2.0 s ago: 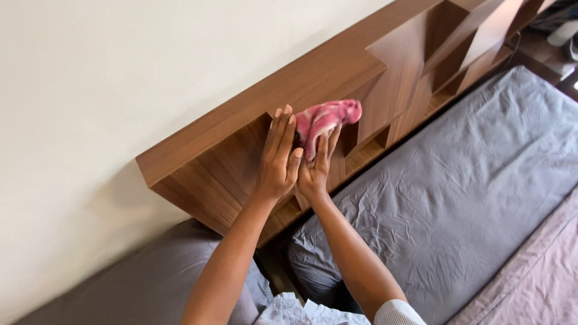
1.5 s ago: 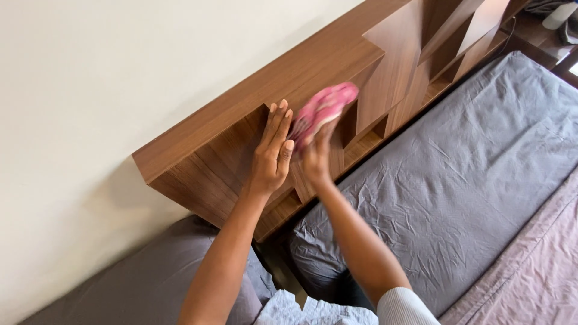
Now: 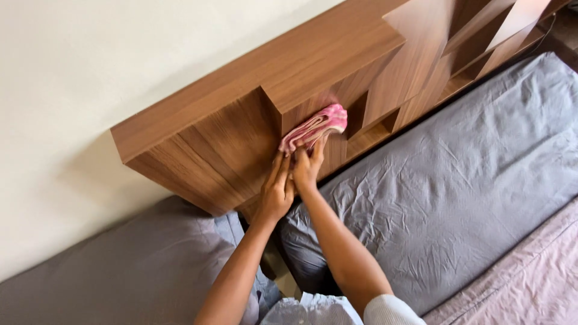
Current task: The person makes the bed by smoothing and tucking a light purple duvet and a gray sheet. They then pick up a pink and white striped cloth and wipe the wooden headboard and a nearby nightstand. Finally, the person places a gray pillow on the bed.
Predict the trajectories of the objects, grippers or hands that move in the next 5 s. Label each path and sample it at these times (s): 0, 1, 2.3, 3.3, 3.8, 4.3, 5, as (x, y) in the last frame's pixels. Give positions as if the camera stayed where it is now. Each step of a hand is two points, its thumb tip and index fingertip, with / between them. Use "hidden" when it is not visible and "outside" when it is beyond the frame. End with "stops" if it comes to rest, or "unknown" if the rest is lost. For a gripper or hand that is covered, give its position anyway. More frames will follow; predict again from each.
pink and white striped cloth: (314, 126) (326, 137) (326, 154) (326, 169) (322, 168) (318, 162) (317, 176)
left hand: (290, 176)/(287, 154) (302, 181)/(297, 161) (310, 184)/(303, 166) (306, 187)/(301, 172) (305, 189)/(299, 174) (303, 191)/(299, 175) (299, 192)/(297, 178)
right hand: (301, 145)/(316, 127) (317, 146)/(330, 137) (323, 164)/(337, 151) (324, 177)/(334, 163) (320, 176)/(325, 163) (316, 175)/(322, 160) (314, 182)/(327, 169)

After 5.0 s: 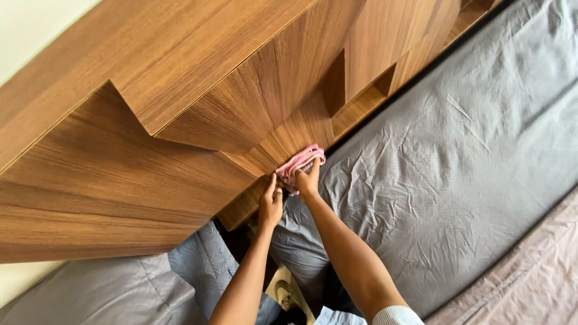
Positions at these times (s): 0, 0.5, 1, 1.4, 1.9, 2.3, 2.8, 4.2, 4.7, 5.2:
pink and white striped cloth: (300, 163) (299, 170) (294, 165) (263, 189) (267, 180) (268, 182) (266, 184) (322, 190) (339, 199) (340, 192)
left hand: (279, 188)/(274, 172) (271, 195)/(266, 180) (256, 203)/(250, 189) (239, 216)/(239, 205) (234, 226)/(230, 218) (242, 225)/(237, 218) (247, 221)/(238, 213) (300, 192)/(306, 182) (309, 198)/(316, 179) (315, 179)/(333, 172)
right hand: (297, 172)/(312, 154) (294, 177)/(299, 163) (292, 175)/(305, 159) (262, 200)/(270, 179) (271, 182)/(265, 179) (259, 188)/(268, 174) (270, 203)/(263, 187) (354, 209)/(359, 181) (355, 209)/(360, 178) (335, 230)/(342, 194)

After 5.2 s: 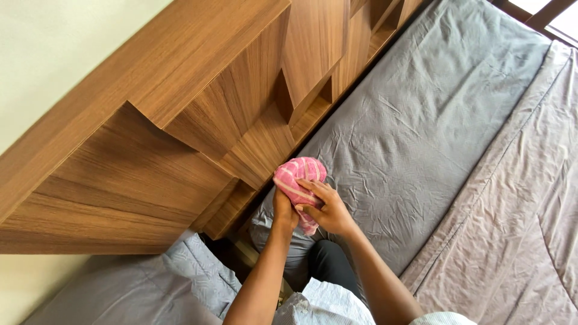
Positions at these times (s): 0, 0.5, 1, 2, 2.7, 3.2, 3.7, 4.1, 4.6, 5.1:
pink and white striped cloth: (301, 181) (297, 189) (319, 240) (298, 8) (275, 14) (300, 11) (315, 13) (318, 33) (315, 9) (298, 6)
left hand: (281, 176)/(295, 169) (285, 179)/(296, 165) (303, 212)/(299, 189) (260, 54)/(240, 21) (265, 60)/(251, 35) (321, 37)/(321, 6) (324, 23)/outside (308, 56)/(304, 26) (298, 84)/(292, 56) (294, 76)/(287, 47)
right hand: (300, 209)/(301, 180) (291, 217)/(300, 175) (327, 238)/(323, 217) (302, 20)/outside (276, 45)/(289, 7) (298, 46)/(310, 16) (305, 47)/(320, 16) (311, 60)/(322, 34) (307, 37)/(316, 3) (305, 46)/(293, 10)

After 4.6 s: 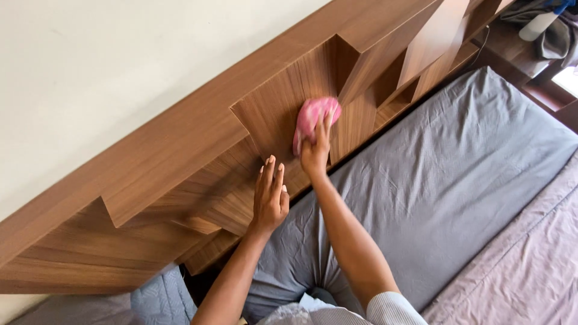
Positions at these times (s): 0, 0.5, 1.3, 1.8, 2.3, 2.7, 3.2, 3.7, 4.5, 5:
pink and white striped cloth: (315, 118) (296, 119) (299, 145) (303, 147) (331, 128) (335, 88) (288, 155) (353, 139) (391, 37) (388, 48)
left hand: (283, 189)/(280, 166) (279, 183)/(275, 160) (285, 183)/(281, 161) (285, 188)/(282, 166) (303, 170)/(299, 144) (298, 179)/(294, 156) (288, 187)/(292, 171) (330, 154)/(336, 131) (356, 73)/(353, 46) (352, 69)/(359, 54)
right hand: (305, 140)/(317, 114) (299, 150)/(290, 124) (299, 168)/(296, 144) (301, 168)/(299, 146) (325, 141)/(330, 117) (330, 120)/(333, 87) (297, 175)/(295, 155) (353, 147)/(374, 124) (372, 61)/(392, 36) (371, 68)/(394, 51)

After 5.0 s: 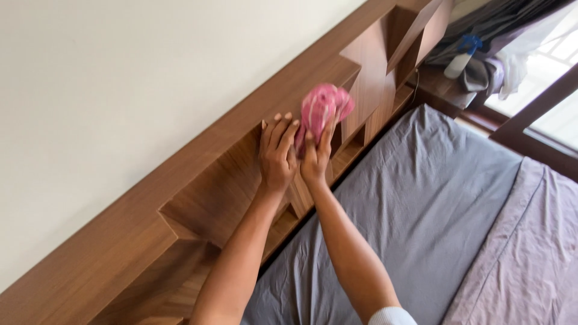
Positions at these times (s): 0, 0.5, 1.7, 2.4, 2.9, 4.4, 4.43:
pink and white striped cloth: (323, 111) (324, 127) (338, 99) (325, 128) (312, 140) (302, 179) (301, 177)
left hand: (291, 137)/(295, 123) (297, 138)/(299, 123) (298, 137)/(294, 124) (293, 139)/(293, 123) (291, 141)/(289, 126) (289, 209)/(293, 194) (289, 210)/(292, 195)
right hand: (312, 130)/(330, 113) (319, 137)/(327, 125) (333, 112)/(345, 97) (322, 132)/(335, 122) (302, 161)/(312, 139) (299, 191)/(304, 175) (297, 193)/(301, 174)

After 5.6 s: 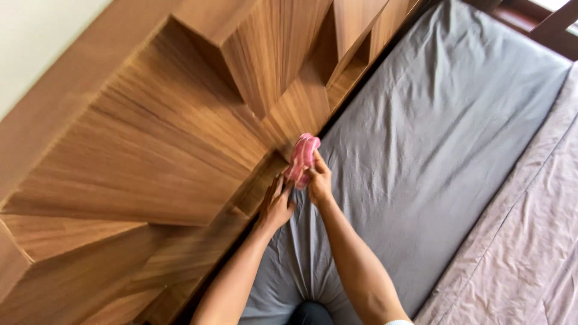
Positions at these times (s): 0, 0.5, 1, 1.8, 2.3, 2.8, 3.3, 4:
pink and white striped cloth: (303, 157) (296, 139) (290, 129) (225, 160) (224, 114) (150, 149) (167, 114) (195, 14)
left hand: (295, 200)/(291, 177) (295, 194)/(285, 170) (291, 183)/(283, 157) (251, 223)/(236, 201) (197, 242)/(182, 220) (177, 247)/(163, 225) (161, 223)/(125, 194) (221, 98)/(195, 49)
right hand: (304, 167)/(311, 146) (296, 156)/(304, 133) (290, 155)/(294, 131) (240, 189)/(224, 175) (232, 161)/(216, 149) (194, 171)/(145, 158) (204, 159)/(166, 117) (218, 67)/(193, 8)

